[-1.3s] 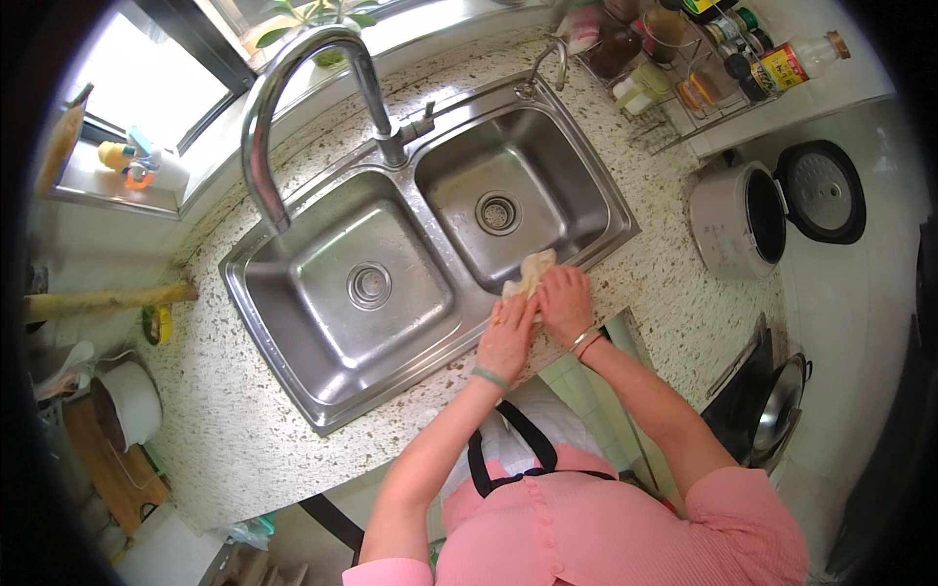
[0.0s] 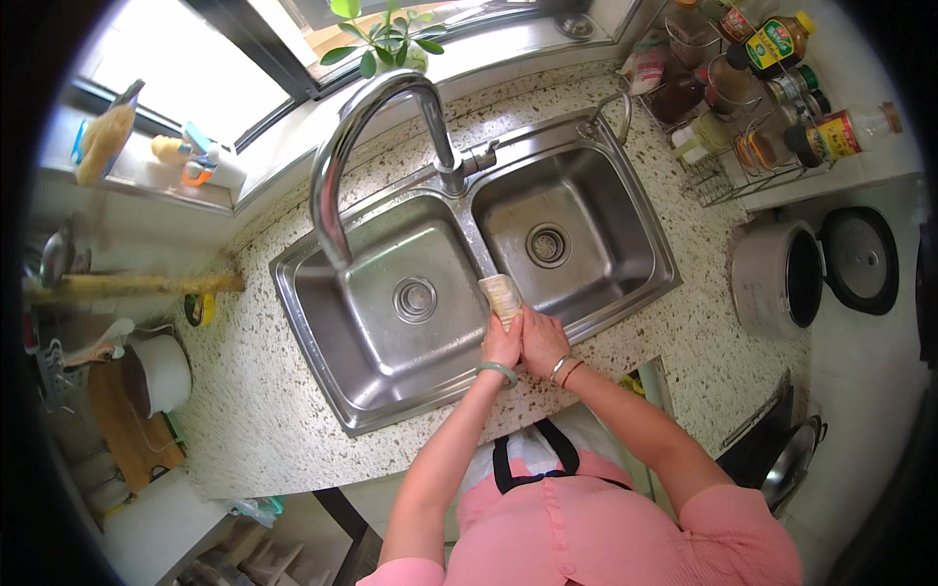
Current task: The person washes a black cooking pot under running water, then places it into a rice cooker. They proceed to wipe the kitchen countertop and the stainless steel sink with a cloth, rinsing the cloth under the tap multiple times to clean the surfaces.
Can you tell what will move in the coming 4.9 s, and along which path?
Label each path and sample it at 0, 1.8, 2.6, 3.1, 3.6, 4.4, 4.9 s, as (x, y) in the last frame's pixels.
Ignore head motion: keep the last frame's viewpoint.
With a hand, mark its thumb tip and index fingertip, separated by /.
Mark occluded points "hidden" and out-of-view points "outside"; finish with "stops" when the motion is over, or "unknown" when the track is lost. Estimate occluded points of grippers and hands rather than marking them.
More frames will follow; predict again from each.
beige cleaning cloth: (501, 297) (514, 282) (499, 150) (502, 228) (533, 214) (500, 288) (541, 189)
left hand: (518, 313)/(500, 309) (530, 310)/(524, 301) (493, 216)/(482, 204) (527, 277)/(512, 246) (562, 251)/(544, 231) (543, 283)/(529, 264) (536, 234)/(517, 215)
right hand: (518, 334)/(524, 311) (530, 296)/(526, 290) (492, 183)/(496, 168) (524, 243)/(526, 238) (535, 227)/(534, 207) (518, 303)/(510, 293) (528, 195)/(540, 183)

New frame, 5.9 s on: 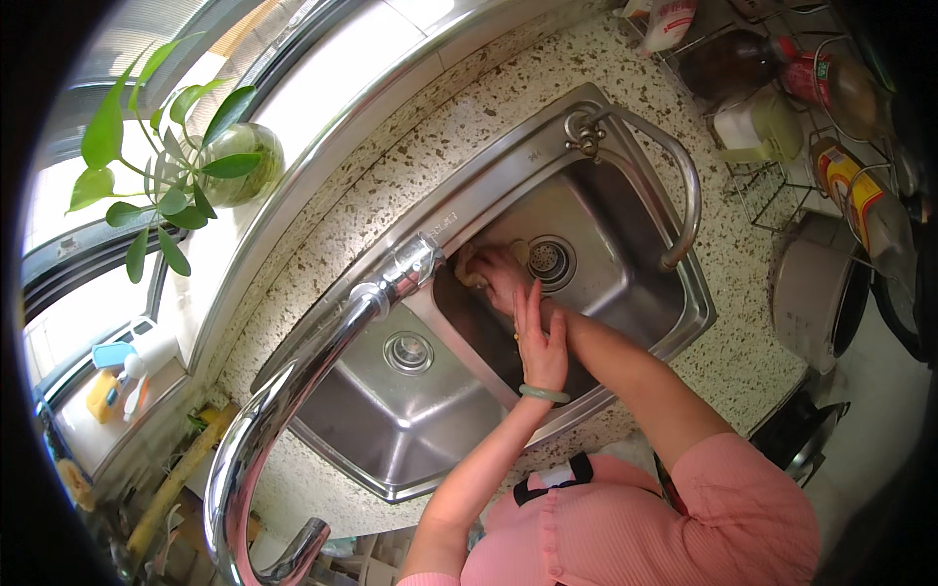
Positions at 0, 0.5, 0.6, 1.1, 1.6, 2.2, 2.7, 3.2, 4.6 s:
beige cleaning cloth: (472, 264) (552, 286) (546, 211) (597, 278) (502, 315) (423, 381) (546, 195) (461, 260) (400, 481)
left hand: (558, 314)/(536, 283) (551, 316)/(533, 290) (554, 308)/(536, 281) (570, 310)/(551, 283) (532, 344)/(520, 317) (404, 414)/(385, 391) (511, 378)/(465, 358) (511, 377)/(466, 355) (398, 484)/(383, 470)
right hand: (487, 281)/(474, 267) (563, 299)/(547, 293) (561, 245)/(544, 240) (594, 292)/(590, 282) (510, 336)/(507, 328) (453, 402)/(447, 384) (549, 223)/(543, 196) (462, 278)/(457, 266) (411, 490)/(405, 479)

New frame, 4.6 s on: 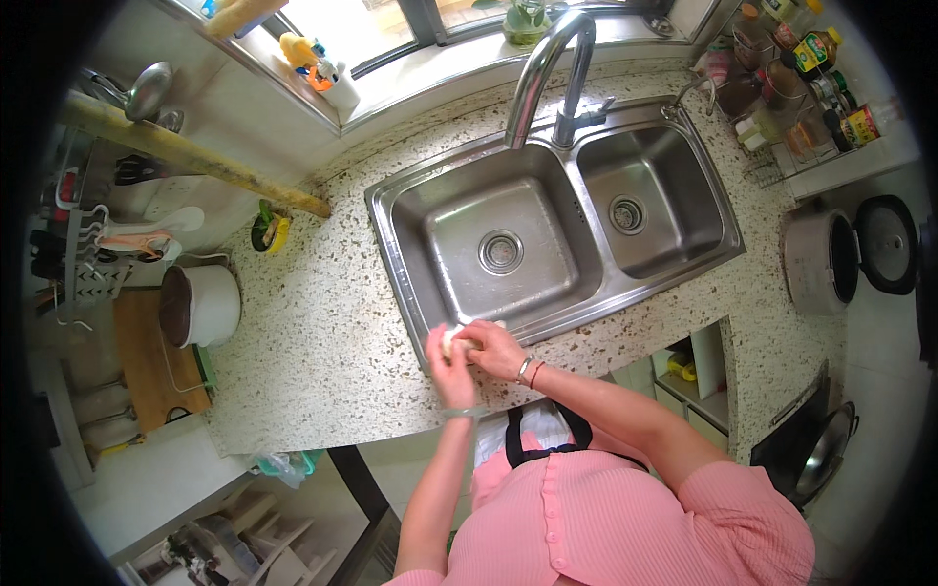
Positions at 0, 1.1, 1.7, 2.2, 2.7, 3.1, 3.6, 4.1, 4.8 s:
beige cleaning cloth: (456, 341) (429, 351) (400, 306) (383, 232) (483, 253) (540, 264) (541, 269) (540, 270) (504, 285)
left hand: (454, 341)/(442, 325) (440, 362)/(405, 339) (416, 319)/(384, 289) (375, 228)/(350, 202) (477, 253)/(478, 235) (537, 271)/(535, 249) (538, 275)/(533, 252) (537, 276)/(534, 253) (506, 284)/(495, 269)
right hand: (464, 355)/(461, 343) (471, 383)/(450, 370) (445, 358)/(426, 331) (517, 235)/(512, 233) (635, 225)/(636, 223) (632, 234)/(631, 238) (623, 226)/(623, 226) (628, 218)/(627, 217) (516, 265)/(511, 257)

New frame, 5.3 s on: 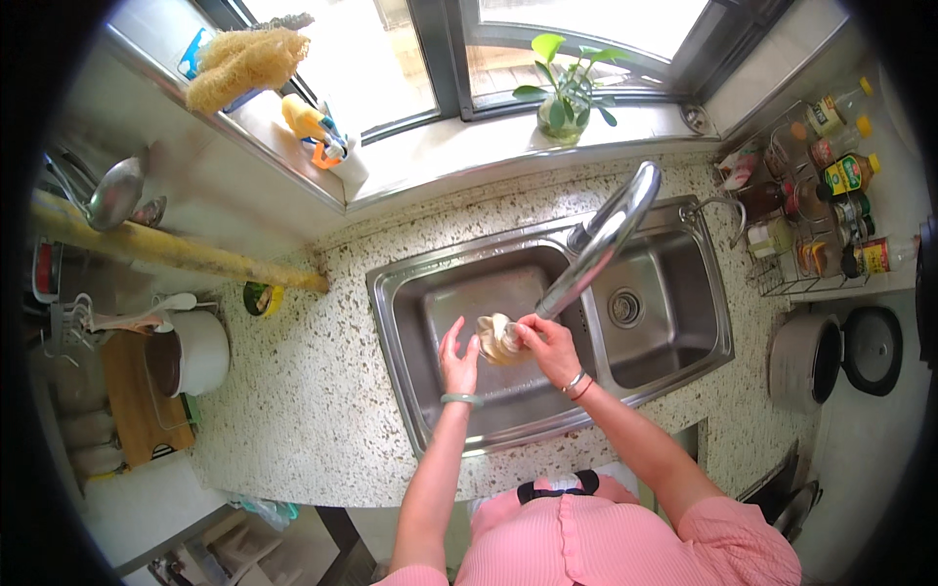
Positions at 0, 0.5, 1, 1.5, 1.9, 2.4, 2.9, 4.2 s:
beige cleaning cloth: (500, 338) (494, 307) (538, 207) (533, 220) (465, 236) (374, 273) (420, 382) (571, 292)
left hand: (480, 338)/(466, 321) (457, 323)/(468, 314) (555, 235)/(555, 223) (560, 239)/(565, 208) (492, 261)/(492, 223) (395, 286)/(387, 257) (443, 406)/(430, 395) (590, 292)/(556, 277)
right hand: (519, 327)/(517, 331) (555, 298)/(553, 303) (564, 260)/(574, 239) (553, 256)/(564, 230) (503, 257)/(506, 233) (492, 309)/(491, 285) (512, 372)/(510, 349) (634, 308)/(622, 300)

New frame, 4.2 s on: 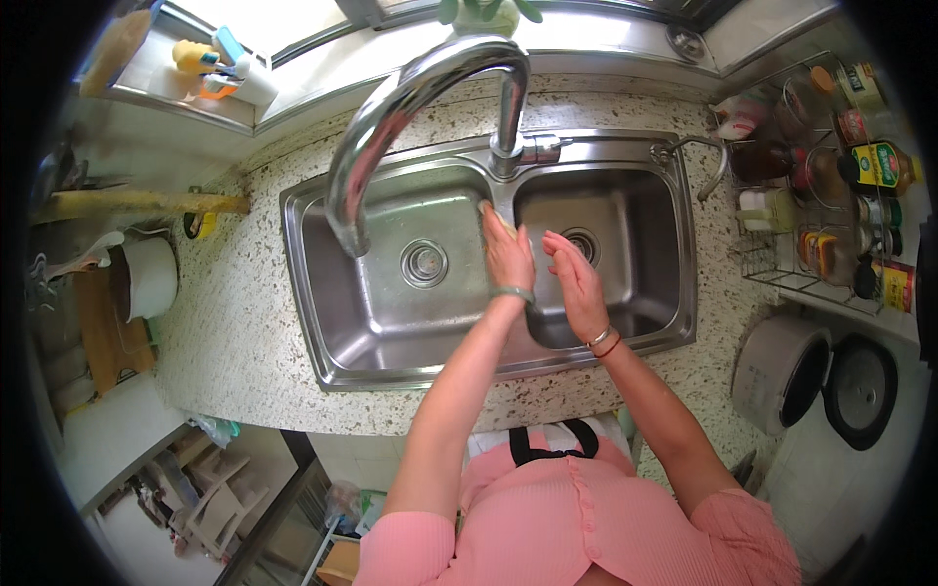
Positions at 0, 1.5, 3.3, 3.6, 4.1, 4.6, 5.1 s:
beige cleaning cloth: (498, 224) (412, 245) (442, 272) (448, 275) (458, 280) (386, 221) (436, 259)
left hand: (522, 226)/(483, 204) (383, 227)/(401, 231) (423, 248)/(442, 250) (425, 257)/(444, 263) (429, 252)/(452, 259) (374, 243)/(366, 228) (395, 276)/(394, 261)
right hand: (559, 255)/(548, 242) (433, 215)/(441, 230) (422, 232)/(434, 244) (417, 256)/(428, 269) (451, 233)/(459, 246) (402, 245)/(396, 233) (449, 246)/(442, 245)

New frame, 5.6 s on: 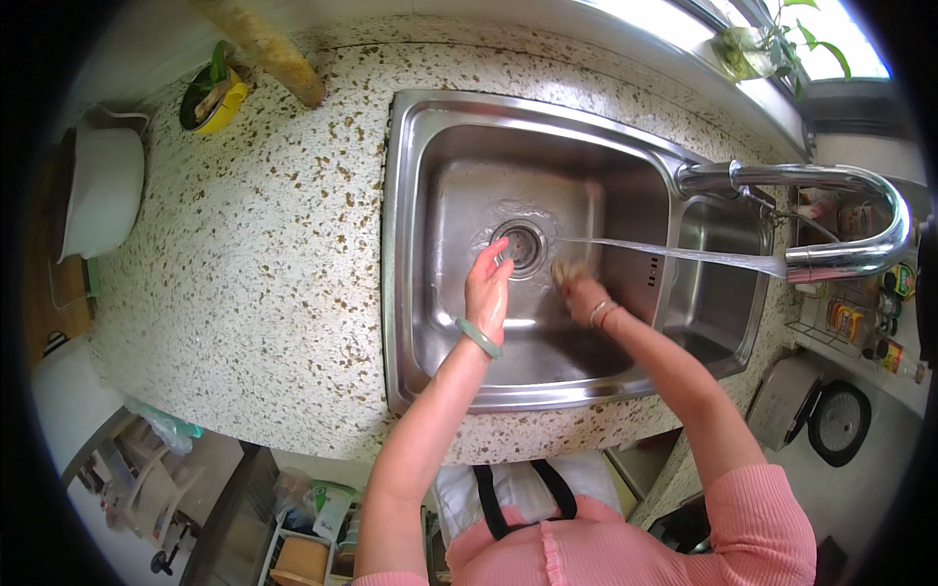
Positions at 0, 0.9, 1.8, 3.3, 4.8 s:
beige cleaning cloth: (569, 274) (581, 199) (510, 302) (454, 196) (420, 324)
left hand: (510, 259)/(505, 238) (516, 281)/(512, 261) (502, 308)/(501, 286) (512, 296)/(499, 257) (478, 382)/(472, 354)
right hand: (570, 305)/(564, 299) (597, 204)/(604, 192) (512, 297)/(508, 293) (436, 184)/(438, 171) (422, 404)/(417, 376)

